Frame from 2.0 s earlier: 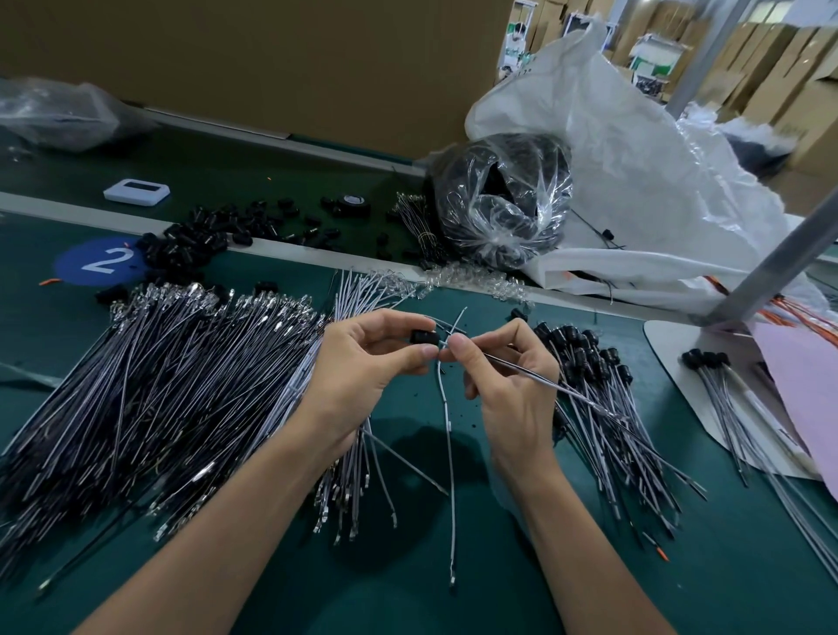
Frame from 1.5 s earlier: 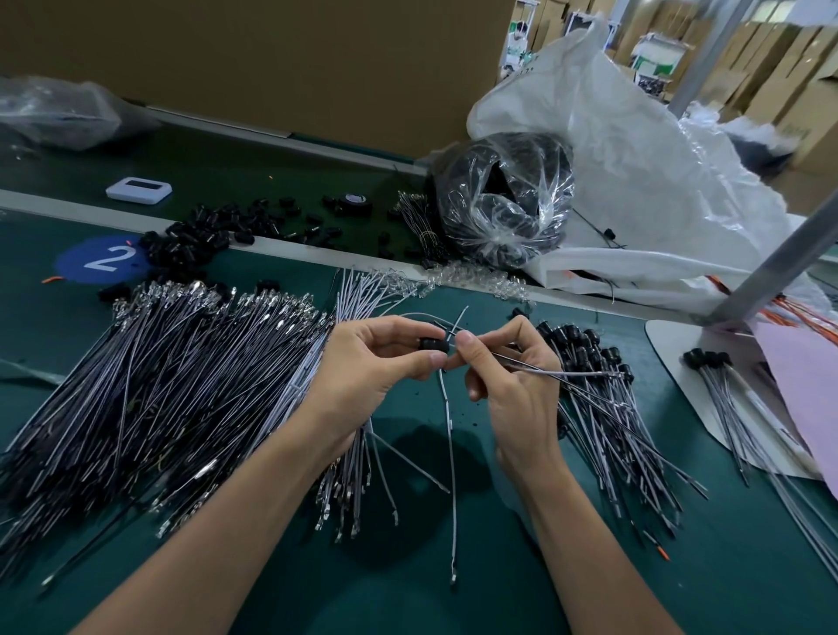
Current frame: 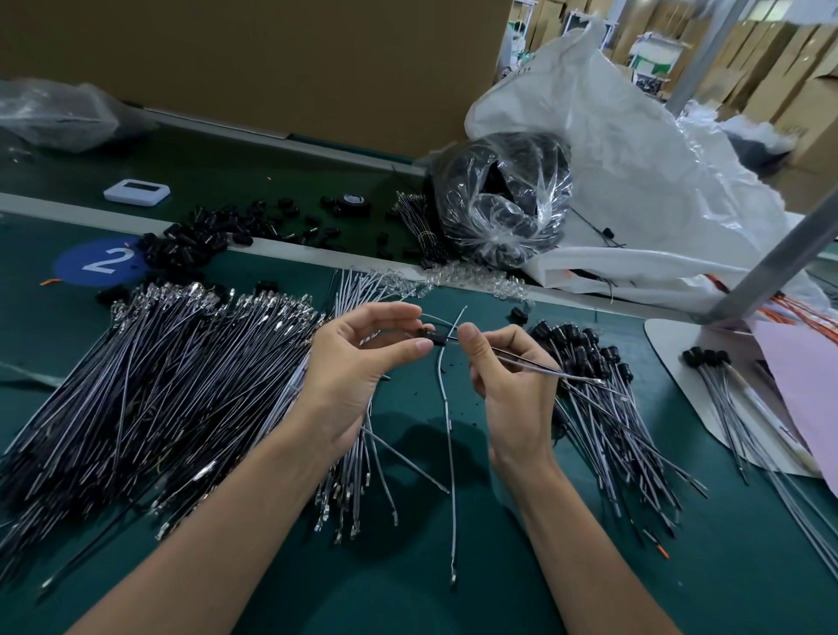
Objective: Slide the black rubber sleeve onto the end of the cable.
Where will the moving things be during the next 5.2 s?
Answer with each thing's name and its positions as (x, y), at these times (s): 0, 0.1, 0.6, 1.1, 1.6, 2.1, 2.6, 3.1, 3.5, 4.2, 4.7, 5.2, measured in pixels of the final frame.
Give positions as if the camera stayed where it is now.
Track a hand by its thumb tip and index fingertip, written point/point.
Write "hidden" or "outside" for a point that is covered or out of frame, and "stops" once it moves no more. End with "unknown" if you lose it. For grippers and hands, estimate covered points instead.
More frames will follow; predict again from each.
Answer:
black rubber sleeve: (435, 338) (431, 334) (422, 329) (422, 326) (430, 332) (437, 338) (443, 345) (442, 343) (437, 343) (549, 317) hidden hidden
pair of thin cables with metal terminals: (517, 361) (514, 358) (526, 358) (533, 359) (529, 359) (525, 361) (520, 362) (517, 364) (517, 372) (477, 315) (441, 407) (437, 402)
left hand: (432, 350)/(421, 311) (430, 349)/(419, 310) (423, 343)/(410, 306) (423, 341)/(410, 304) (432, 345)/(418, 310) (438, 350)/(425, 317) (442, 358)/(430, 317) (434, 341)/(436, 327) (435, 338)/(433, 325) (386, 321)/(411, 321) (434, 341)/(448, 337) (439, 340)/(440, 317)
right hand: (464, 323)/(474, 353) (472, 320)/(480, 351) (475, 319)/(483, 352) (483, 318)/(490, 350) (477, 320)/(485, 350) (467, 321)/(475, 354) (457, 325)/(458, 345) (451, 333)/(455, 345) (431, 344)/(441, 343) (553, 313)/(538, 307) (413, 364)/(441, 309) (417, 362)/(412, 368)

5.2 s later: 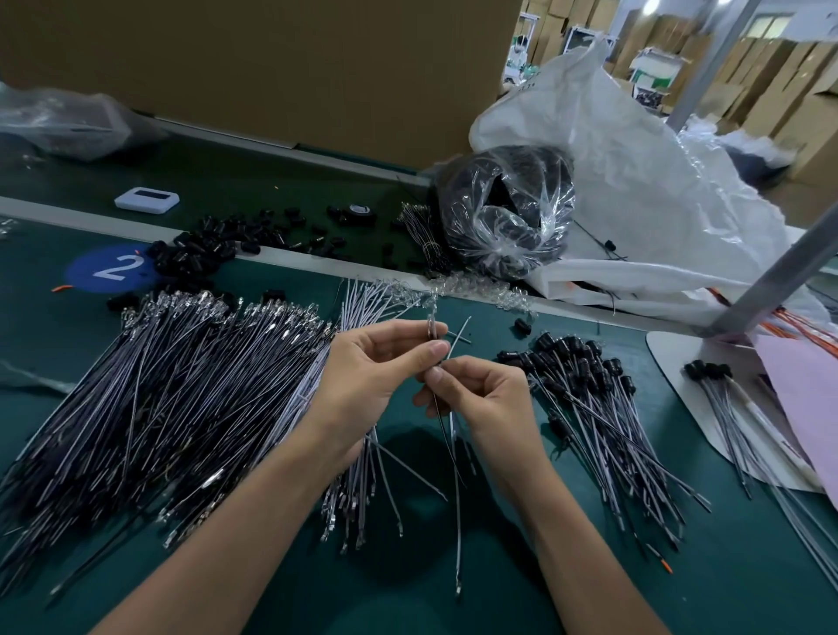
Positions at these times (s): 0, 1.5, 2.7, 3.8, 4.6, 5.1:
black rubber sleeve: hidden (422, 352) (437, 342) (416, 320) (422, 349) (417, 339)
pair of thin cables with metal terminals: (443, 412) (433, 403) (445, 411) (418, 405) (390, 421) (390, 426)
left hand: (446, 351)/(446, 329) (416, 327)/(426, 316) (457, 365)/(455, 337) (435, 341)/(438, 327) (439, 365)/(431, 357) (436, 357)/(430, 343)
right hand: (423, 372)/(418, 378) (424, 370)/(432, 381) (435, 359)/(428, 359) (409, 376)/(407, 385) (439, 303)/(431, 292) (456, 335)/(457, 323)

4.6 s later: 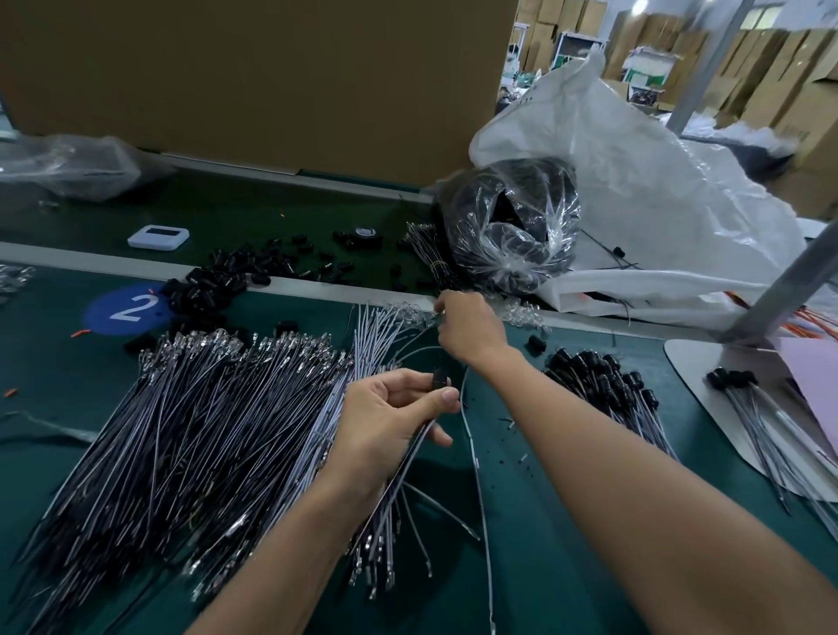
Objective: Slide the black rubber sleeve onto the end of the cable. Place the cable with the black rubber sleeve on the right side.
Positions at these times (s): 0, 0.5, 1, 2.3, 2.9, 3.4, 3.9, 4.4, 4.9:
black rubber sleeve: (440, 380) (432, 367) (449, 383) (473, 398) (661, 318) (738, 380) stops
pair of thin cables with metal terminals: (411, 454) (410, 456) (408, 468) (407, 460) (672, 423) (763, 438) stops
white cable with metal terminal: hidden hidden hidden hidden hidden hidden hidden (397, 413) (538, 398)
small clear bulb: hidden (477, 358) (474, 365) (481, 397) hidden hidden hidden hidden hidden
left hand: (458, 395)/(448, 386) (454, 387)/(447, 372) (466, 409)/(461, 383) (479, 413)/(480, 397) (348, 315)/(388, 327) (328, 315)/(361, 326) (340, 325)/(374, 341) (349, 335)/(378, 350) (353, 362)/(360, 346)
right hand: (451, 325)/(442, 313) (472, 362)/(473, 351) (474, 375)/(473, 367) (479, 407)/(478, 395) (690, 313)/(645, 314) (457, 398)/(461, 411) (401, 408)/(398, 432) (396, 390)/(399, 399) (560, 331)/(550, 335)

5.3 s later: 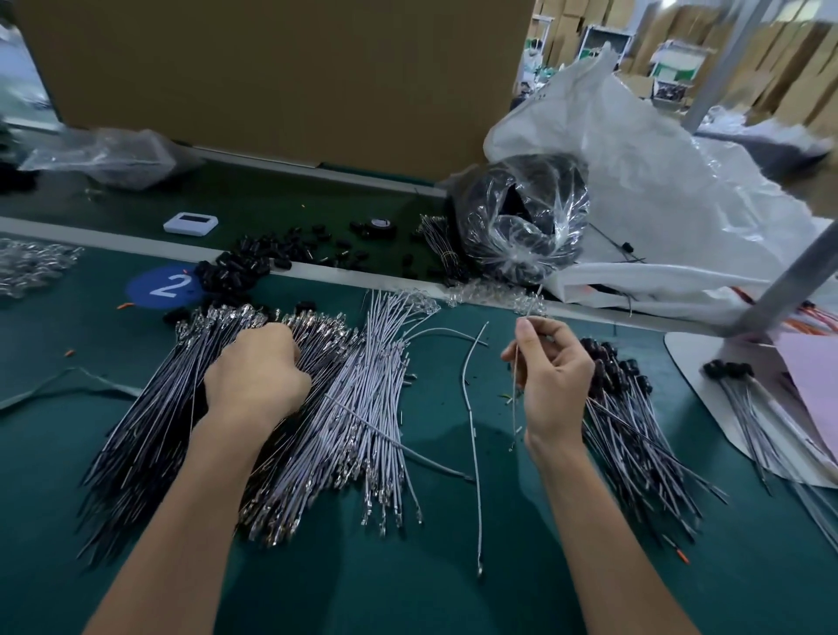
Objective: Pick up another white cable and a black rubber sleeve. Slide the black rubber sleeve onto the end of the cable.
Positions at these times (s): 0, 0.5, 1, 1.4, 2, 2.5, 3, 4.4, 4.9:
white cable with metal terminal: (516, 367) (497, 373) (483, 376) (494, 345) (552, 324) (551, 335) (483, 346) (488, 342) (488, 339)
dark cable with metal terminal: hidden (428, 358) (484, 363) (489, 342) (548, 324) (547, 331) (477, 347) stops
black rubber sleeve: (537, 331) (537, 331) (537, 331) (537, 331) (537, 331) (532, 304) (452, 321) (453, 330) (458, 332)
left hand: (278, 375)/(288, 367) (395, 342)/(423, 331) (453, 423)/(488, 414) (424, 333)/(450, 329) (519, 325)/(536, 308) (532, 310)/(533, 311) (441, 321)/(451, 311) (446, 331)/(452, 311) (452, 338)/(461, 320)
right hand: (523, 320)/(518, 324) (499, 331)/(492, 336) (480, 339)/(475, 345) (492, 343)/(492, 347) (561, 332)/(562, 328) (556, 336)/(557, 336) (486, 348)/(485, 347) (489, 347)/(489, 344) (488, 345)/(489, 340)

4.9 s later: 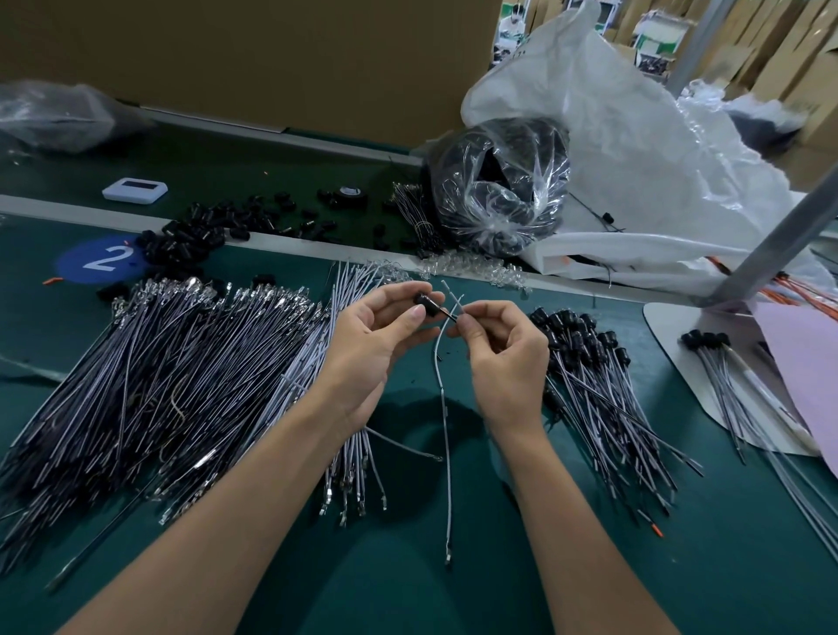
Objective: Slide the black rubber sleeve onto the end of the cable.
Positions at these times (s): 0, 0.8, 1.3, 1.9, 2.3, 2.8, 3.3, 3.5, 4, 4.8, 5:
white cable with metal terminal: (461, 312) (448, 315) (436, 316) (442, 313) (444, 314) (375, 288) (467, 366) (444, 377) (439, 372) stops
dark cable with metal terminal: (454, 318) (448, 325) (432, 324) (438, 323) (444, 322) (373, 292) (464, 376) (441, 381) (436, 374) stops
black rubber sleeve: (427, 304) (437, 317) (398, 293) (424, 311) (437, 317) (434, 321) (487, 292) (477, 294) (452, 299) (413, 307) (414, 308)
left hand: (422, 311)/(431, 291) (427, 319)/(431, 303) (388, 291)/(384, 277) (415, 309)/(410, 290) (425, 317)/(429, 300) (321, 262)/(320, 255) (356, 253)/(402, 281) (441, 313)/(445, 307) (434, 305)/(429, 293) (402, 286)/(408, 282) (403, 286)/(407, 281)
right hand: (461, 318)/(461, 313) (448, 321)/(449, 318) (439, 325)/(441, 330) (439, 322)/(438, 323) (433, 328)/(441, 307) (433, 332)/(438, 322) (486, 301)/(482, 288) (424, 330)/(441, 303) (413, 335)/(411, 338) (416, 336)/(412, 337) (423, 331)/(412, 331)

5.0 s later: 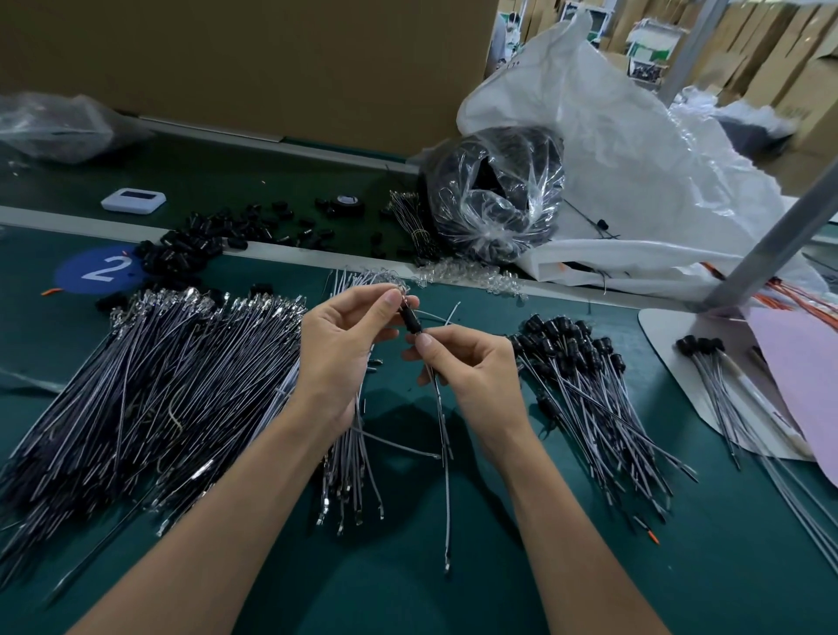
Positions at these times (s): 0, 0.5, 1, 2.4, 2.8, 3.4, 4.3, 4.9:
white cable with metal terminal: (435, 380) (432, 383) (432, 383) (435, 394) (424, 388) (383, 405) (392, 421) (387, 435)
dark cable with metal terminal: (432, 382) (428, 385) (428, 386) (433, 397) (422, 391) (380, 405) (401, 425) (392, 443)
black rubber sleeve: (410, 318) (408, 323) (410, 324) (415, 306) (400, 295) (406, 318) (424, 335) (440, 359)
small clear bulb: hidden hidden hidden hidden hidden (440, 282) (451, 315) (455, 344)
left hand: (399, 296)/(403, 290) (405, 304)/(405, 295) (408, 307)/(411, 298) (428, 321)/(436, 303) (417, 312)/(419, 296) (415, 334)/(414, 323) (435, 354)/(436, 339) (435, 378)/(448, 352)
right hand: (419, 340)/(409, 340) (410, 347)/(409, 345) (411, 347)/(410, 351) (415, 343)/(406, 346) (402, 354)/(398, 367) (445, 275)/(433, 284) (448, 323)/(456, 309) (453, 351)/(450, 335)

